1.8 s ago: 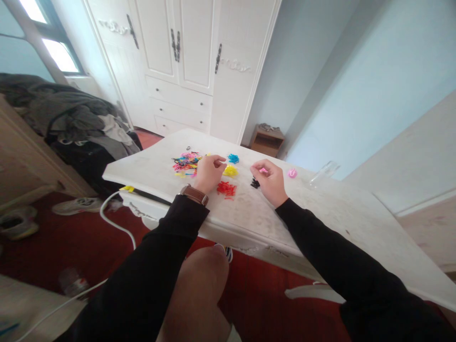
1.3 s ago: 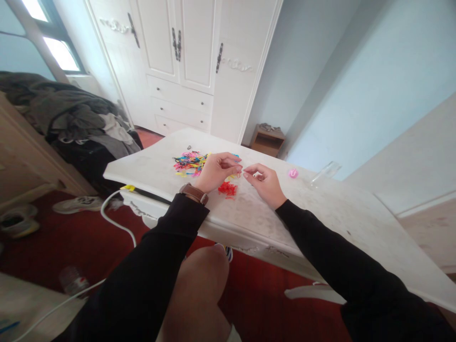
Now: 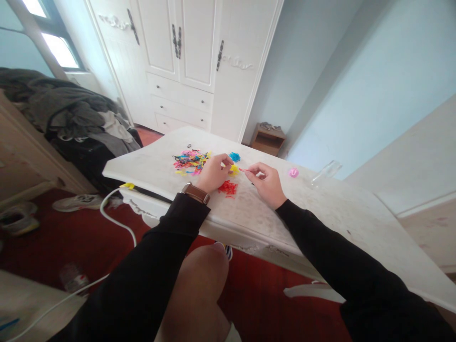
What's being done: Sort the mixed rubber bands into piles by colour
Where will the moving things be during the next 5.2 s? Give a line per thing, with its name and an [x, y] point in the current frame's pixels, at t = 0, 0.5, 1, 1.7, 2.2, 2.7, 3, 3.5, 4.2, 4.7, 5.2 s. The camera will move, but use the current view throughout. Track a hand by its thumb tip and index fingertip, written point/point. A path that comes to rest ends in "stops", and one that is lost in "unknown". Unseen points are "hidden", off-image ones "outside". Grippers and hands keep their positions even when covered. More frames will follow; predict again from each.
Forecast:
red rubber band: [242, 170] [244, 168] [244, 169] [249, 162] [234, 184] hidden hidden hidden hidden hidden hidden
black rubber band: hidden hidden hidden hidden [231, 167] [243, 171] [244, 169] [247, 156] [262, 174] hidden hidden
left hand: [230, 167]/[232, 167] [241, 169]/[240, 168] [242, 168]/[241, 170] [236, 166]/[235, 168] [235, 159]/[231, 160] [246, 170]/[239, 162] [246, 169]/[240, 166] [229, 158]/[228, 160] [235, 160]/[233, 164] [233, 156]/[232, 164] [200, 148]/[202, 152]
right hand: [245, 172]/[247, 175] [248, 170]/[248, 173] [247, 170]/[248, 175] [263, 160]/[263, 165] [237, 185]/[235, 185] [243, 174]/[245, 173] [247, 171]/[247, 174] [263, 161]/[263, 166] [265, 175]/[266, 179] [264, 163]/[267, 173] [248, 177]/[252, 183]

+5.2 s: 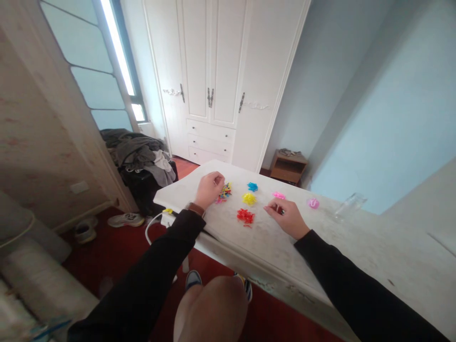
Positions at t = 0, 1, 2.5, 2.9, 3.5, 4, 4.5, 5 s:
left hand: [224, 180]/[225, 183] [215, 191]/[216, 191] [217, 193]/[221, 189] [217, 192]/[223, 186] [216, 188]/[221, 184] [215, 189]/[221, 185] [217, 189]/[219, 186] [227, 194]/[224, 192]
right hand: [265, 207]/[269, 213] [264, 209]/[266, 216] [262, 212]/[264, 219] [262, 213]/[264, 220] [262, 213]/[264, 220] [261, 213]/[263, 220] [260, 215]/[262, 221] [258, 211]/[257, 215]

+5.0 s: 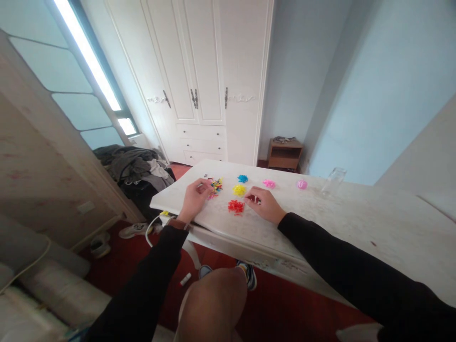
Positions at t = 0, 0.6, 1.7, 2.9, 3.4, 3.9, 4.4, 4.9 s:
yellow rubber band: hidden [235, 201] [238, 202] [238, 192] [237, 188] hidden hidden hidden
left hand: [215, 190]/[212, 188] [237, 203]/[233, 203] [235, 205]/[239, 206] [233, 199]/[231, 198] [229, 199]/[228, 197] [231, 198]/[229, 198] [231, 198]/[229, 199] [227, 197]/[226, 198]
right hand: [245, 201]/[245, 204] [239, 204]/[239, 206] [241, 200]/[241, 203] [245, 190]/[246, 194] [240, 189]/[238, 191] [234, 196]/[233, 200] [234, 195]/[236, 200] [245, 184]/[246, 189]

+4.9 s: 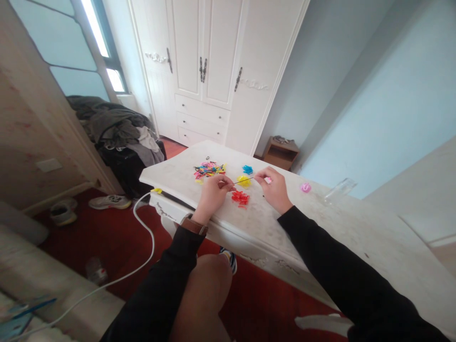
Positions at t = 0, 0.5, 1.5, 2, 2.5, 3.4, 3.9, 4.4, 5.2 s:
black rubber band: [244, 181] [277, 182] hidden hidden hidden hidden hidden hidden hidden
left hand: [234, 186]/[233, 187] [238, 183]/[234, 185] [246, 192]/[243, 190] [246, 193]/[246, 194] [246, 199]/[246, 196] [242, 197]/[242, 198] [241, 195]/[241, 197] [242, 193]/[244, 189] [239, 186]/[242, 185]
right hand: [256, 176]/[257, 181] [277, 181]/[278, 184] [247, 197]/[246, 197] [249, 198]/[246, 201] [252, 195]/[249, 199] [254, 194]/[255, 199] [260, 188]/[260, 193] [254, 192]/[253, 195] [251, 196]/[248, 199]

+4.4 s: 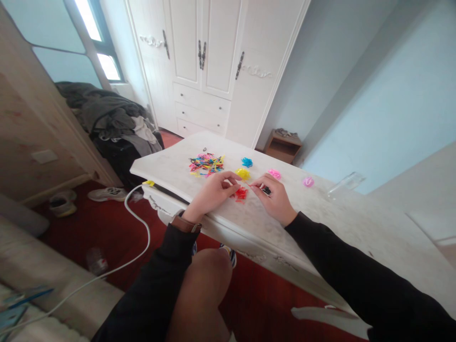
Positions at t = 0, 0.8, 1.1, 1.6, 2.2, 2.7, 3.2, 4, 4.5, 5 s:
left hand: [240, 187]/[242, 183] [236, 179]/[240, 178] [238, 179]/[240, 180] [240, 183]/[240, 187] [239, 179]/[239, 181] [198, 162]/[201, 160] stops
right hand: [253, 186]/[251, 189] [250, 190]/[246, 193] [249, 190]/[245, 191] [251, 193]/[246, 193] [251, 193]/[246, 193] [252, 193]/[248, 194] [252, 193]/[247, 194] [251, 195]/[247, 196] stops

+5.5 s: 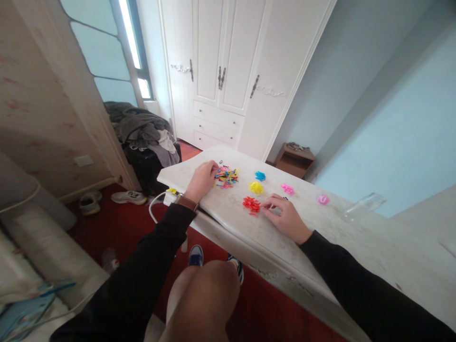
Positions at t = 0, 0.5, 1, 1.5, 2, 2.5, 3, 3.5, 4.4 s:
left hand: [215, 171]/[219, 171] [218, 171]/[220, 172] [264, 195]/[256, 194] [264, 199]/[259, 194] [264, 199]/[263, 201] [245, 184]/[242, 186] [261, 192]/[257, 189] [265, 199]/[259, 191] [266, 205]/[262, 203]
right hand: [264, 208]/[260, 210] [265, 206]/[265, 207] [265, 203]/[265, 204] [268, 200]/[267, 205] [268, 199]/[268, 204] [271, 199]/[271, 207] [265, 202]/[264, 205] [266, 200]/[263, 197] [266, 201]/[265, 204]

